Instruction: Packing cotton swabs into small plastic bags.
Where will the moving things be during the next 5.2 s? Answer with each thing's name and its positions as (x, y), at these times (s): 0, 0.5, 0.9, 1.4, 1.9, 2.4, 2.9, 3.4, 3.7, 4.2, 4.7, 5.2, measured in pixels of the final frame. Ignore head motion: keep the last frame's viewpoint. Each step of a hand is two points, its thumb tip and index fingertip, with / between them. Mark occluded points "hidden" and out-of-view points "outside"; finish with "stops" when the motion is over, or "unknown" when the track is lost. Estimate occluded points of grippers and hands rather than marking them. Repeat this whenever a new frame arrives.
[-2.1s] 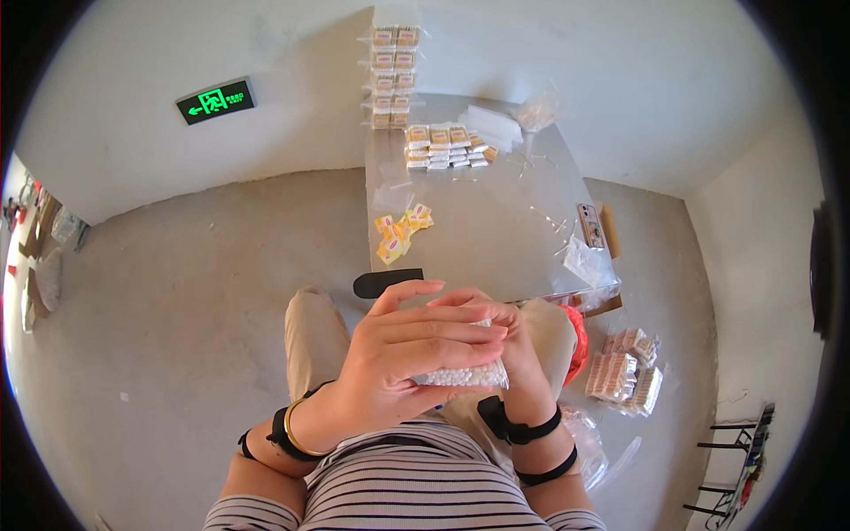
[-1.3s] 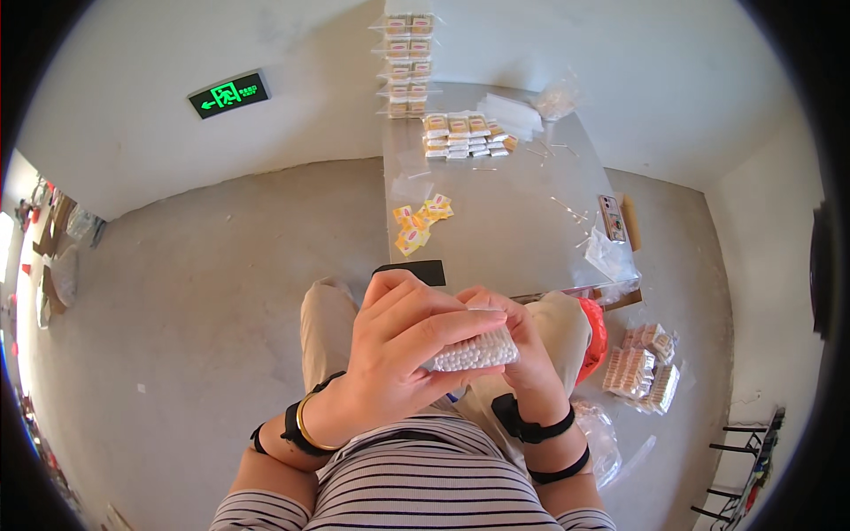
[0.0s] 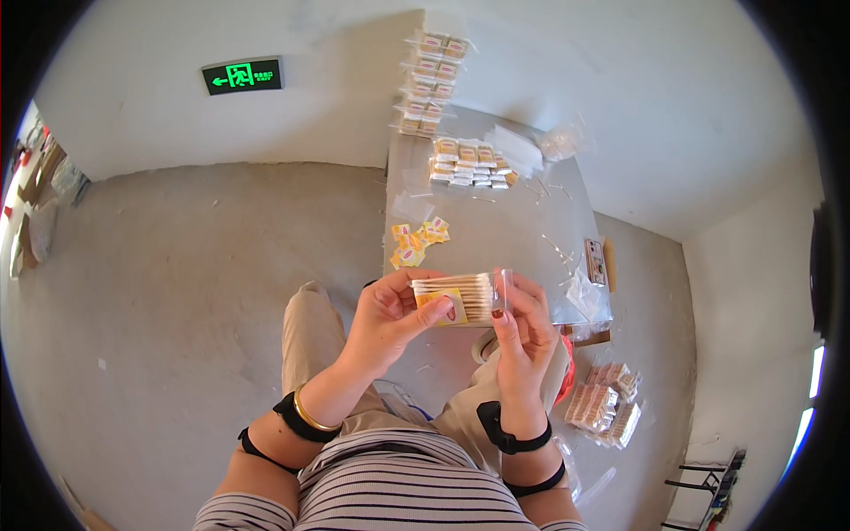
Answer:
small clear bag of cotton swabs with yellow label: (460, 299) (459, 302) (464, 308) (467, 311) (466, 311) (463, 325) stops
left hand: (446, 303)/(447, 281) (447, 298)/(448, 283) (452, 308)/(452, 291) (458, 314)/(454, 295) (457, 312)/(454, 292) (455, 327)/(454, 304) (454, 331)/(456, 307) (451, 329)/(455, 304) (452, 322)/(458, 299) (444, 310)/(450, 295) (452, 318)/(450, 298) (449, 318)/(446, 297)
right hand: (492, 315)/(497, 283) (491, 313)/(492, 291) (495, 317)/(503, 305) (497, 319)/(505, 304) (495, 320)/(505, 300) (484, 339)/(509, 304) (487, 349)/(508, 312) (488, 336)/(509, 307) (492, 334)/(508, 304) (482, 348)/(500, 315) stops

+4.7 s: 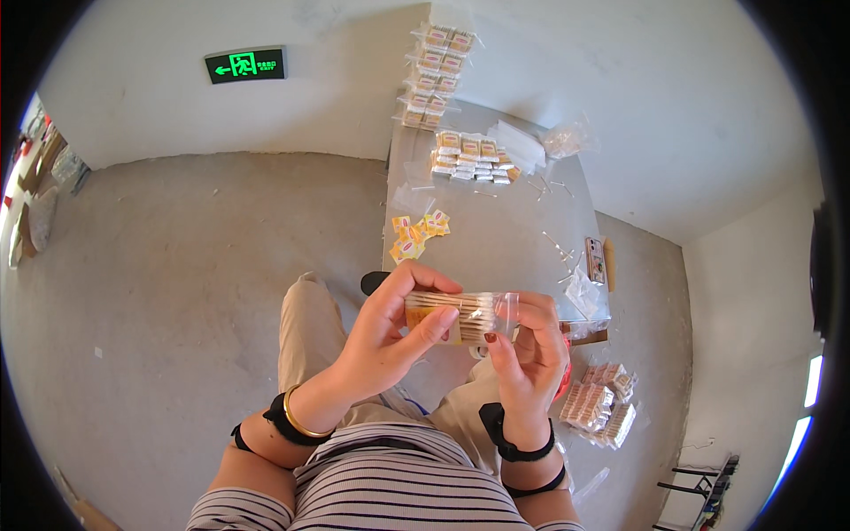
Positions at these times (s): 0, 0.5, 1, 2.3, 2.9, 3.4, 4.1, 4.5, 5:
small clear bag of cotton swabs with yellow label: (461, 319) (458, 320) (457, 326) (466, 317) (473, 290) (460, 288) (447, 295) stops
left hand: (451, 310)/(450, 290) (448, 310)/(445, 289) (452, 319)/(447, 304) (474, 339)/(471, 309) (471, 304)/(471, 288) (457, 280)/(453, 283) (443, 287)/(435, 290) (452, 285)/(450, 282) (450, 284)/(447, 277)
right hand: (484, 338)/(500, 310) (485, 338)/(494, 309) (481, 346)/(497, 313) (487, 322)/(487, 305) (492, 293)/(490, 287) (469, 284)/(468, 288) (456, 289)/(459, 297) stops

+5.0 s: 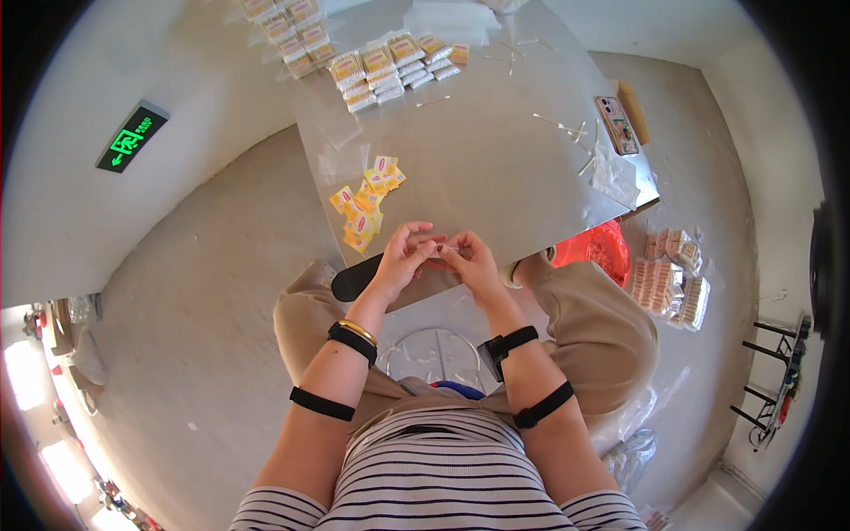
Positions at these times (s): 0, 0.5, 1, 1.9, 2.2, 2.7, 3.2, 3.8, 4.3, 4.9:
small clear bag of cotton swabs with yellow label: (436, 254) (413, 296) (492, 474) (501, 529) outside outside (506, 530) (444, 496) (419, 504) (417, 498)
left hand: (432, 241)/(430, 227) (397, 279)/(428, 269) (506, 500)/(531, 499) outside outside outside outside (462, 520)/outside (454, 524)/outside (427, 530)/outside
right hand: (441, 247)/(446, 248) (443, 322)/(447, 318) (480, 447)/(468, 435) (476, 502)/(464, 488) (469, 527)/(455, 516) (466, 522)/(453, 520) (470, 522)/(450, 521) (438, 460)/(424, 449) (411, 466)/(389, 467) (396, 463)/(366, 455)

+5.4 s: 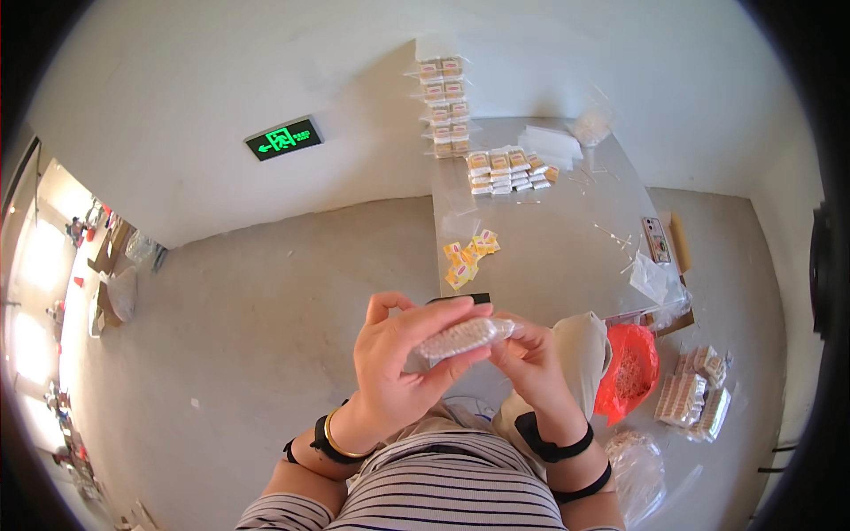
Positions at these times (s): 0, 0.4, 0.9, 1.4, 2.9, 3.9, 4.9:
small clear bag of cotton swabs with yellow label: (465, 339) (458, 295) (486, 274) (491, 285) (527, 310) (499, 294) (521, 306)
left hand: (479, 349)/(461, 308) (435, 287)/(414, 259) (467, 305)/(460, 302) (465, 316)/(466, 314) (505, 325)/(502, 313) (456, 295)/(444, 282) (500, 334)/(478, 310)
right hand: (481, 346)/(474, 339) (494, 317)/(492, 317) (476, 316)/(485, 316) (474, 329)/(490, 332) (514, 316)/(534, 306) (518, 336)/(529, 324) (543, 332)/(556, 323)

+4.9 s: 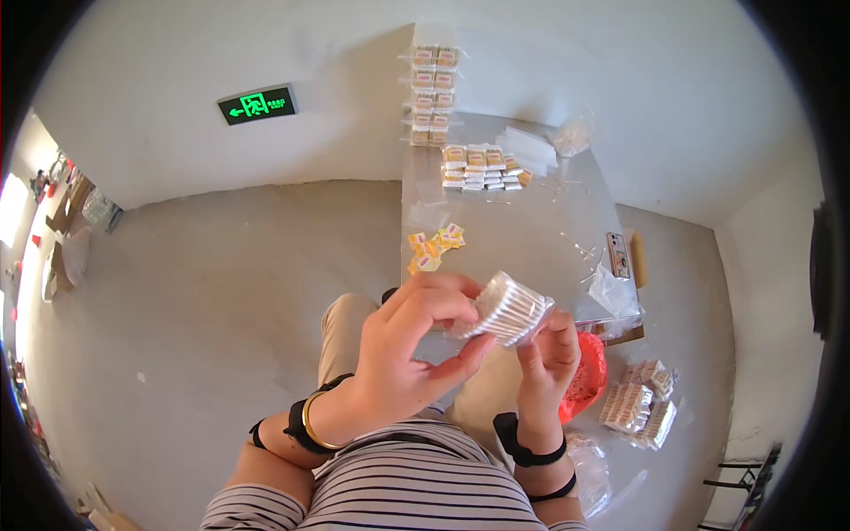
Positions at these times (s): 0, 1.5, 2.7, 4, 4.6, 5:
small clear bag of cotton swabs with yellow label: (505, 311) (487, 319) (480, 324) (469, 322) (472, 327) (475, 328)
left hand: (485, 338)/(472, 313) (461, 334)/(443, 309) (433, 310)/(425, 300) (416, 318)/(403, 299) (421, 336)/(407, 315) (426, 328)/(414, 317)
right hand: (518, 336)/(533, 329) (505, 361)/(519, 352) (503, 368)/(521, 353) (503, 365)/(522, 351) (510, 363)/(524, 355) (510, 367)/(523, 357)

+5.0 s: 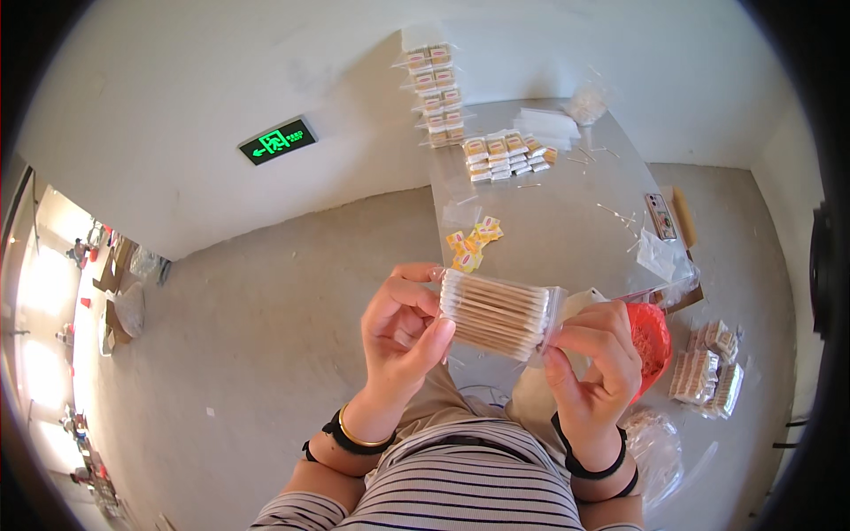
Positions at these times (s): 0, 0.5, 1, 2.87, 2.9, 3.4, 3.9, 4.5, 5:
small clear bag of cotton swabs with yellow label: (497, 316) (505, 302) (540, 341) (500, 329) (499, 329) (492, 335) (489, 324) (492, 314) (495, 317)
left hand: (448, 322)/(435, 313) (465, 323)/(422, 292) (515, 375)/(495, 375) (452, 306)/(459, 308) (450, 307)/(460, 309) (437, 312)/(473, 294) (436, 314)/(441, 307) (448, 332)/(427, 320) (447, 332)/(430, 319)
right hand: (541, 351)/(551, 339) (542, 326)/(548, 311) (541, 339)/(538, 311) (537, 370)/(542, 356) (535, 372)/(541, 357) (521, 391)/(527, 374) (538, 366)/(542, 350) (544, 341)/(552, 328) (544, 349)/(553, 338)

